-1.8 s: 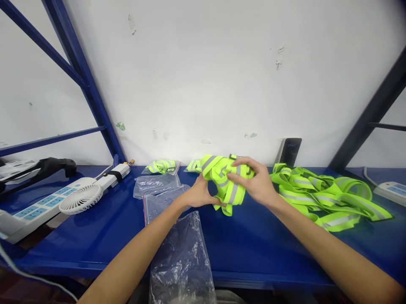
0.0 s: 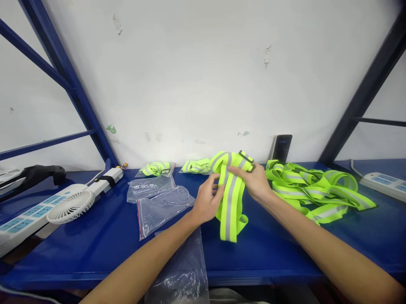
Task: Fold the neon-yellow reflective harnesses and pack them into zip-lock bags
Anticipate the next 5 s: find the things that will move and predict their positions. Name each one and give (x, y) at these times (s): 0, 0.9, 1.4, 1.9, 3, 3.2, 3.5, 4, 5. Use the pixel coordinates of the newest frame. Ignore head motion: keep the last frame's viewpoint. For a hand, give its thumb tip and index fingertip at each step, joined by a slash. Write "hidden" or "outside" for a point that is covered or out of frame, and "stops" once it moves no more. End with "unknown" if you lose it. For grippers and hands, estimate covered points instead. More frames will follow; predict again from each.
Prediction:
neon-yellow reflective harness: (231, 187) (226, 196) (235, 180) (227, 176) (220, 202) (216, 198) (218, 192) (215, 192) (214, 188)
left hand: (224, 185)/(224, 177) (224, 188)/(213, 172) (225, 187)/(231, 174) (229, 205)/(225, 196) (215, 190)/(216, 175) (215, 189)/(211, 172) (209, 181)/(214, 170) (211, 176)/(212, 167) (202, 168)/(206, 172)
right hand: (229, 170)/(231, 164) (221, 183)/(223, 171) (228, 163)/(235, 157) (228, 169)/(231, 159) (229, 205)/(217, 191) (225, 209)/(214, 190) (225, 208)/(218, 194) (225, 205)/(216, 193) (224, 199)/(221, 190)

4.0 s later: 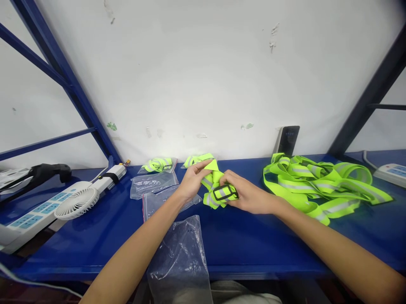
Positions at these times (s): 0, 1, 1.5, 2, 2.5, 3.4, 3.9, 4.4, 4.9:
neon-yellow reflective harness: (218, 187) (217, 183) (222, 178) (226, 184) (224, 187) (221, 182) (227, 184) (226, 188) (227, 181)
left hand: (213, 171)/(214, 162) (204, 163)/(208, 167) (219, 176)/(219, 162) (220, 183)/(224, 166) (221, 184)/(221, 169) (224, 182)/(222, 170) (224, 183)/(227, 176) (223, 187)/(226, 185) (216, 180)/(220, 175)
right hand: (229, 201)/(219, 188) (227, 194)/(224, 185) (229, 185)/(221, 173) (224, 184)/(223, 172) (221, 190)/(217, 178) (221, 191)/(220, 182) (221, 184)/(221, 175) (224, 174)/(220, 175) (225, 175)/(223, 170)

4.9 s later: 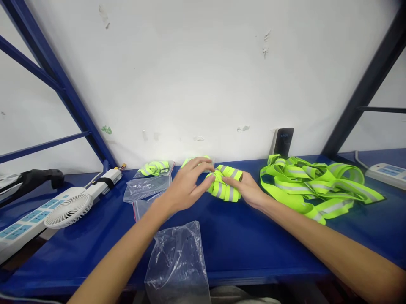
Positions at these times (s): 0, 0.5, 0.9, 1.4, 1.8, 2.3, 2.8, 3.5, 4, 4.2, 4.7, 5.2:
neon-yellow reflective harness: (225, 183) (225, 178) (227, 178) (224, 185) (224, 182) (221, 185) (220, 190) (221, 191) (225, 182) (227, 181) (224, 181) (223, 183)
clear zip-lock bag: (178, 265) (197, 248) (187, 190) (179, 184) (180, 183) (181, 184) (190, 173) (200, 172) (201, 170) (201, 170) (201, 173) (202, 176)
left hand: (213, 183)/(217, 178) (196, 196)/(192, 201) (193, 170)/(191, 163) (203, 198)/(196, 202) (200, 188)/(199, 193) (201, 195)/(205, 194) (202, 182)/(205, 182) (205, 183)/(207, 181) (203, 182)/(208, 181) (205, 187)/(211, 187) (209, 190)/(213, 191) (209, 191)/(212, 193)
right hand: (223, 178)/(220, 172) (225, 172)/(224, 166) (227, 172)/(229, 166) (224, 179)/(225, 170) (225, 181)/(226, 167) (223, 187)/(222, 170) (221, 193)/(216, 178) (225, 189)/(216, 172) (227, 179)/(225, 169) (228, 177)/(227, 168) (225, 177)/(226, 168) (222, 183)/(220, 173)

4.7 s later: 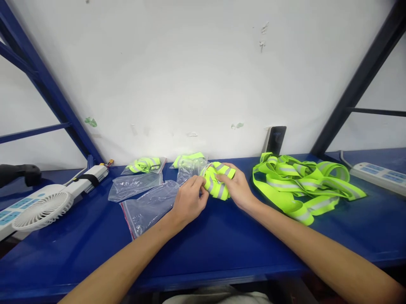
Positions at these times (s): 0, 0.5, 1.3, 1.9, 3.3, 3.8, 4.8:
neon-yellow reflective harness: (217, 180) (215, 182) (215, 187) (215, 183) (206, 183) (208, 176) (209, 178)
clear zip-lock bag: (193, 171) (194, 174) (193, 173) (199, 170) (200, 173) (205, 172) (206, 177)
left hand: (201, 189)/(205, 190) (201, 190)/(204, 192) (203, 187)/(205, 192) (207, 189)/(205, 196) (195, 179)/(194, 187) (203, 184)/(202, 190) (208, 185)/(200, 194)
right hand: (218, 175)/(219, 166) (214, 181)/(213, 171) (211, 179)/(208, 178) (216, 177)/(215, 165) (209, 202)/(201, 179) (210, 184)/(207, 181) (212, 186)/(208, 170)

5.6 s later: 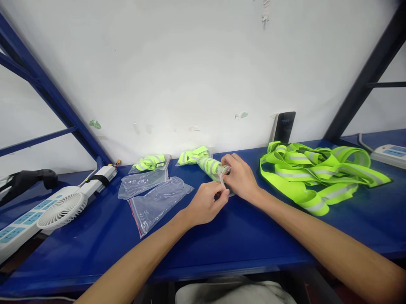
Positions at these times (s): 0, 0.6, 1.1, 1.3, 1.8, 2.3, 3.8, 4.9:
neon-yellow reflective harness: (214, 170) (215, 173) (210, 175) (208, 178) (210, 176) (211, 177) (227, 224) (226, 225)
clear zip-lock bag: (215, 171) (217, 176) (214, 179) (213, 181) (214, 179) (212, 178) (228, 226) (228, 229)
left hand: (228, 191)/(224, 204) (215, 188)/(216, 181) (215, 193)/(220, 192) (215, 199)/(225, 194) (209, 190)/(211, 188) (202, 184)/(205, 182) (216, 179)/(215, 188) (216, 181)/(214, 186)
right hand: (225, 171)/(222, 168) (224, 173)/(218, 171) (224, 176)/(213, 172) (223, 179)/(210, 175) (222, 177)/(217, 179) (223, 179)/(219, 173) (222, 188)/(220, 192) (217, 185)/(219, 190)

